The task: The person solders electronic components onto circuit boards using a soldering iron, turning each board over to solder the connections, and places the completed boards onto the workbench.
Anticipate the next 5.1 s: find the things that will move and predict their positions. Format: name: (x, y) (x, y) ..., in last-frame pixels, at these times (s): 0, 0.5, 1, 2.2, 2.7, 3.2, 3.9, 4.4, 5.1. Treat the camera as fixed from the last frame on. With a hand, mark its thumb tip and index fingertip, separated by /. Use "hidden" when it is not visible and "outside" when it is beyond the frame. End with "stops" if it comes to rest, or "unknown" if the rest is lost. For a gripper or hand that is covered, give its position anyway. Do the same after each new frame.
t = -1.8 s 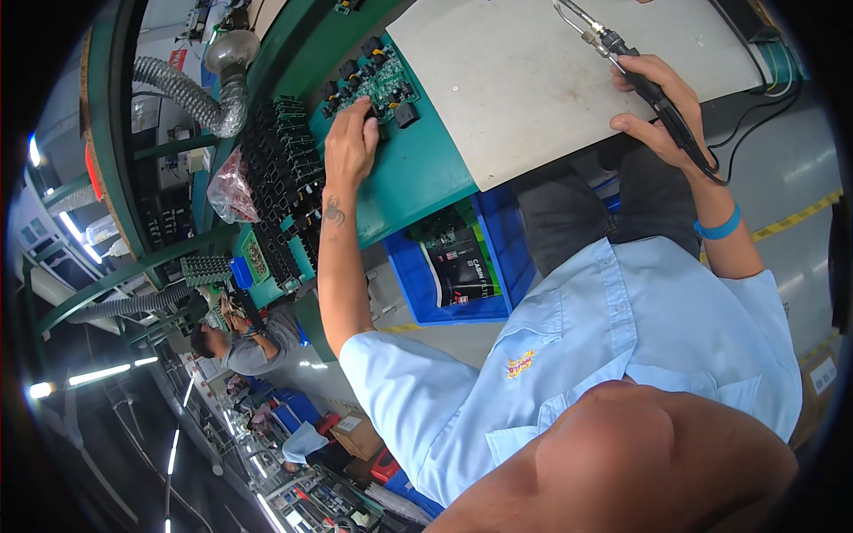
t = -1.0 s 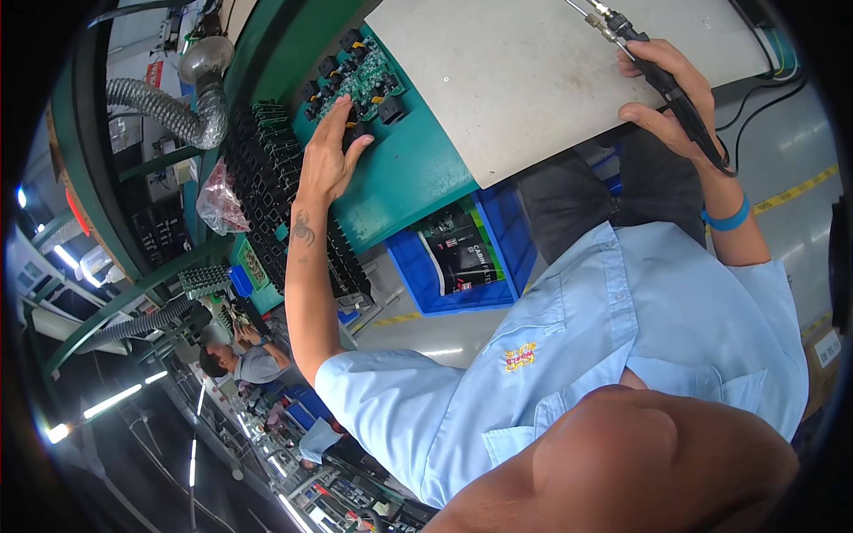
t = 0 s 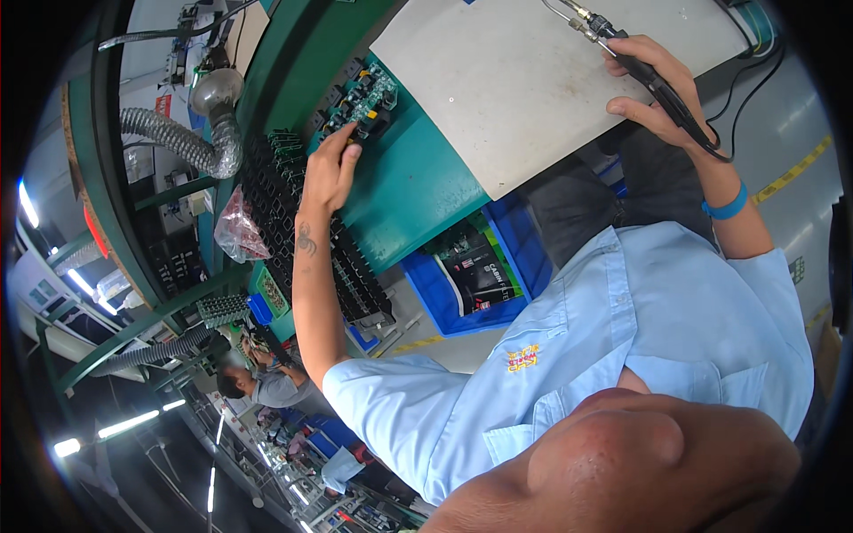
black soldering iron with solder feed tube: (637, 68) (634, 64) (637, 55) (623, 68) (649, 70) (642, 147) (641, 138) (683, 14) (643, 145)
green circuit board with three black connectors: (363, 104) (351, 111) (526, 88) (546, 100) (481, 90) (500, 98) (501, 95) (501, 103) (504, 106)
left hand: (360, 146)/(350, 130) (312, 114)/(318, 143) (499, 105)/(474, 96) (539, 126)/(544, 84) (494, 108)/(461, 93) (502, 101)/(473, 88) (506, 97)/(477, 85) (502, 107)/(475, 92) (506, 109)/(480, 94)
right hand: (613, 105)/(608, 45) (612, 98)/(602, 39) (603, 102)/(597, 21) (596, 115)/(587, 35) (614, 95)/(618, 40) (622, 154)/(612, 137) (625, 147)/(613, 127) (637, 7)/outside (625, 156)/(612, 137)

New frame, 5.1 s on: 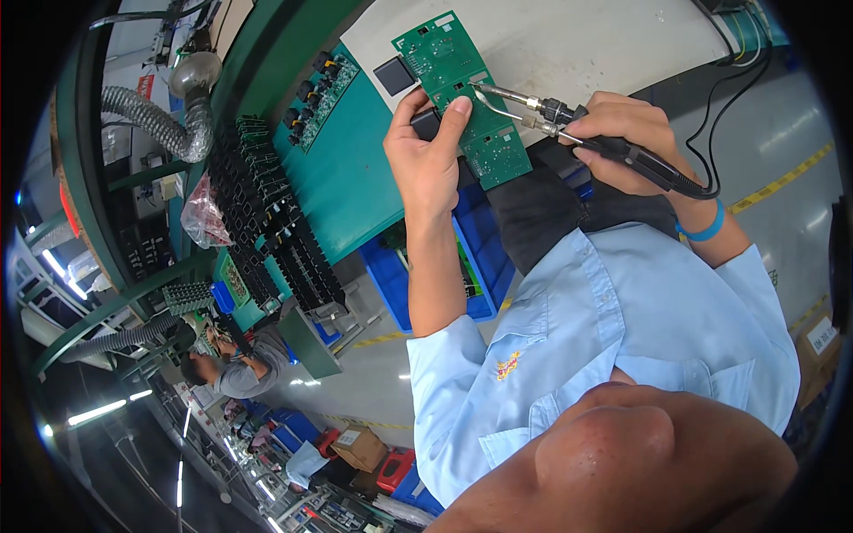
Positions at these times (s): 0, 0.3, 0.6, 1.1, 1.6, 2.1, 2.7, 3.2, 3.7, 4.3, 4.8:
black soldering iron with solder feed tube: (602, 143) (606, 126) (693, 23) (577, 78) (589, 89) (613, 157) (602, 157) (603, 156) (662, 15) (604, 60) (571, 77)
green circuit board with three black connectors: (461, 100) (458, 102) (463, 96) (450, 82) (453, 86) (432, 83) (436, 82) (439, 82) (426, 93) (486, 105) (495, 111)
left hand: (463, 103)/(439, 88) (457, 103)/(435, 90) (452, 94)/(434, 84) (461, 102)/(419, 80) (489, 118)/(427, 92) (469, 104)/(416, 95) unknown
right hand: (583, 154)/(568, 133) (588, 133)/(574, 108) (639, 26)/outside (543, 117)/(546, 45) (563, 109)/(559, 56) (598, 168)/(586, 148) (590, 167)/(576, 153) (592, 168)/(578, 150) (622, 7)/outside (569, 86)/(570, 22) (546, 116)/(531, 52)

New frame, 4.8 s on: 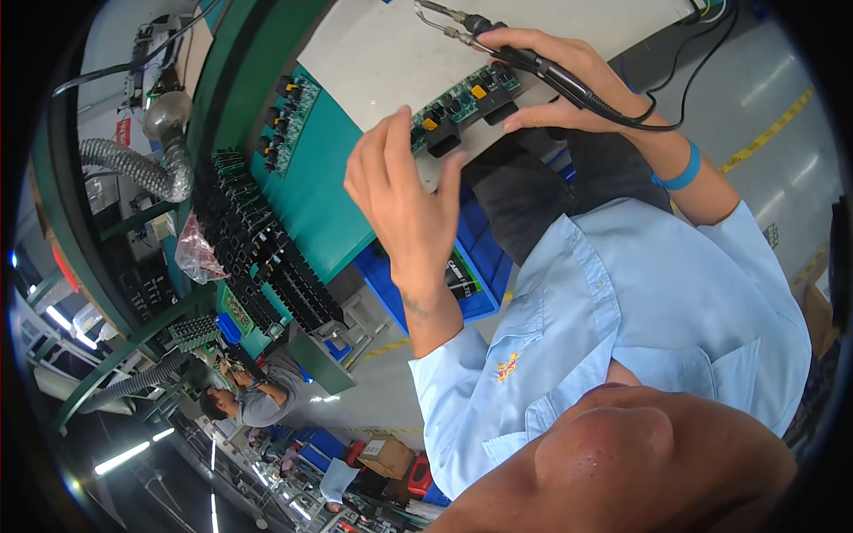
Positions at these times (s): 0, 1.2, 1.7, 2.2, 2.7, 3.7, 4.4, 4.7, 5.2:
black soldering iron with solder feed tube: (528, 60) (595, 80) (575, 44) (564, 40) (554, 50) (541, 22) (526, 35) (527, 50) (534, 42)
green circuit board with three black connectors: (453, 109) (466, 104) (455, 105) (457, 104) (450, 108) (371, 127) outside stops
green circuit board with three black connectors: (288, 123) (288, 123) (288, 123) (288, 123) (288, 123) (288, 123) (291, 109) (288, 116) (314, 8)
left hand: (440, 162)/(420, 125) (517, 167)/(484, 139) (464, 156)/(405, 138) (463, 156)/(424, 142) (456, 159)/(428, 145) (410, 169)/(353, 152) (307, 118)/(266, 111) (302, 132)/(269, 121) (319, 37)/(286, 36)
right hand: (508, 104)/(480, 41) (534, 91)/(511, 33) (545, 72)/(509, 34) (541, 74)/(507, 38) (539, 73)/(509, 39) (510, 54)/outside (508, 60)/(488, 15) (506, 67)/(484, 26) (508, 64)/(489, 22)

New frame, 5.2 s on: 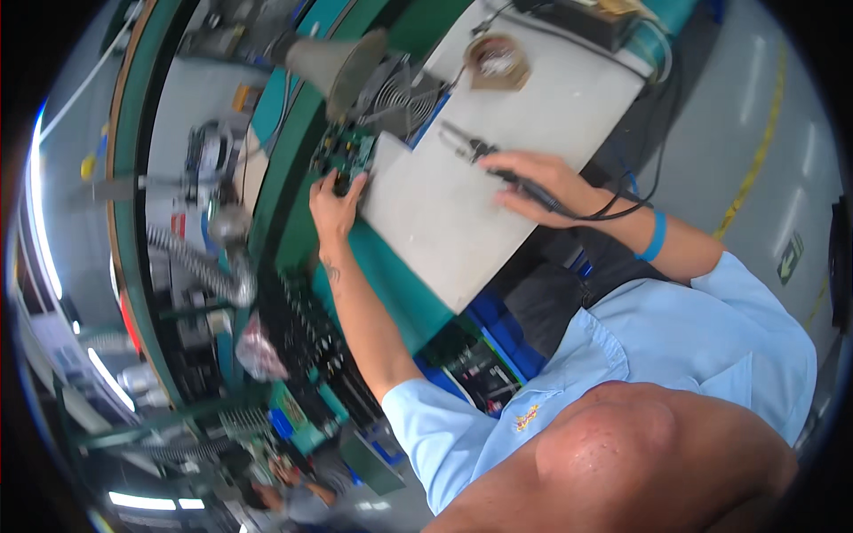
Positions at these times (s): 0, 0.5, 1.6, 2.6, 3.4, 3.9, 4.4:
green circuit board with three black connectors: (353, 160) (356, 177) (479, 230) (423, 251) (472, 240) (472, 237) (459, 248)
left hand: (361, 186)/(333, 182) (367, 195)/(336, 187) (471, 271)/(454, 234) (421, 245)/(389, 229) (450, 283)/(440, 268) (459, 278)/(438, 265) (463, 276)/(414, 267)
right hand: (503, 203)/(481, 174) (501, 210)/(482, 179) (506, 238)/(475, 185) (495, 229)/(471, 166) (523, 218)/(489, 181) (514, 228)/(490, 169) (503, 239)/(482, 175)

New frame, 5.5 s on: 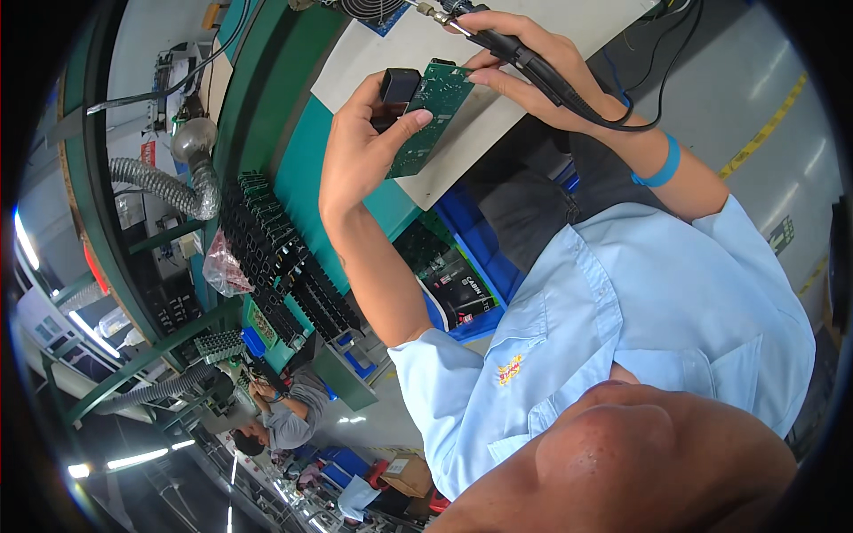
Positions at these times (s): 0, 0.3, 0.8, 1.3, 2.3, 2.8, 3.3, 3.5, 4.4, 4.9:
black soldering iron with solder feed tube: (509, 49) (518, 45) (524, 49) (549, 96) (573, 21) (516, 30) (519, 32) (522, 51) (531, 112) (532, 110)
left hand: (427, 123)/(413, 87) (419, 141)/(397, 99) (461, 95)/(444, 65) (435, 68)/(431, 50) (440, 66)/(432, 49) (458, 63)/(449, 55) (429, 106)/(423, 81) stops
right hand: (478, 76)/(463, 24) (481, 73)/(468, 23) (507, 73)/(492, 23) (535, 102)/(514, 85) (543, 29)/outside (491, 61)/(475, 17) (490, 65)/(476, 22) (493, 62)/(478, 28) (523, 120)/(495, 108) (525, 119)/(498, 103)

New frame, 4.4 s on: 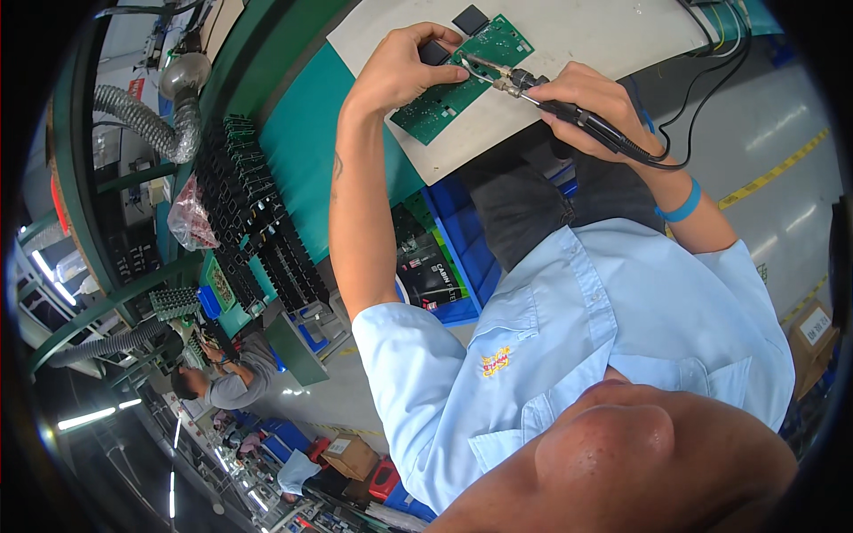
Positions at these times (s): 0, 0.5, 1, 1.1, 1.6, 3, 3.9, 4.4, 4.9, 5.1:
black soldering iron with solder feed tube: (565, 109) (566, 107) (610, 20) (583, 26) (567, 36) (539, 137) (632, 20) (576, 39) (577, 42) (566, 43)
green circuit board with three black connectors: (461, 80) (460, 79) (459, 79) (463, 78) (462, 82) (469, 85) (467, 80) (475, 71) (483, 74) (482, 78)
left hand: (461, 77)/(456, 47) (462, 77)/(456, 48) (463, 71)/(454, 50) (466, 71)/(457, 44) (425, 95)/(422, 72) (437, 111)/(425, 93) (422, 113)/(412, 92) (447, 127)/(423, 91) (488, 145)/(422, 85) (482, 142)/(424, 87)
right hand: (552, 115)/(531, 95) (555, 114)/(536, 92) (571, 27)/outside (557, 44)/outside (540, 61)/(526, 13) (529, 144)/(505, 129) (597, 5)/outside (544, 56)/(543, 13) (550, 82)/(541, 28) (546, 81)/(532, 25)

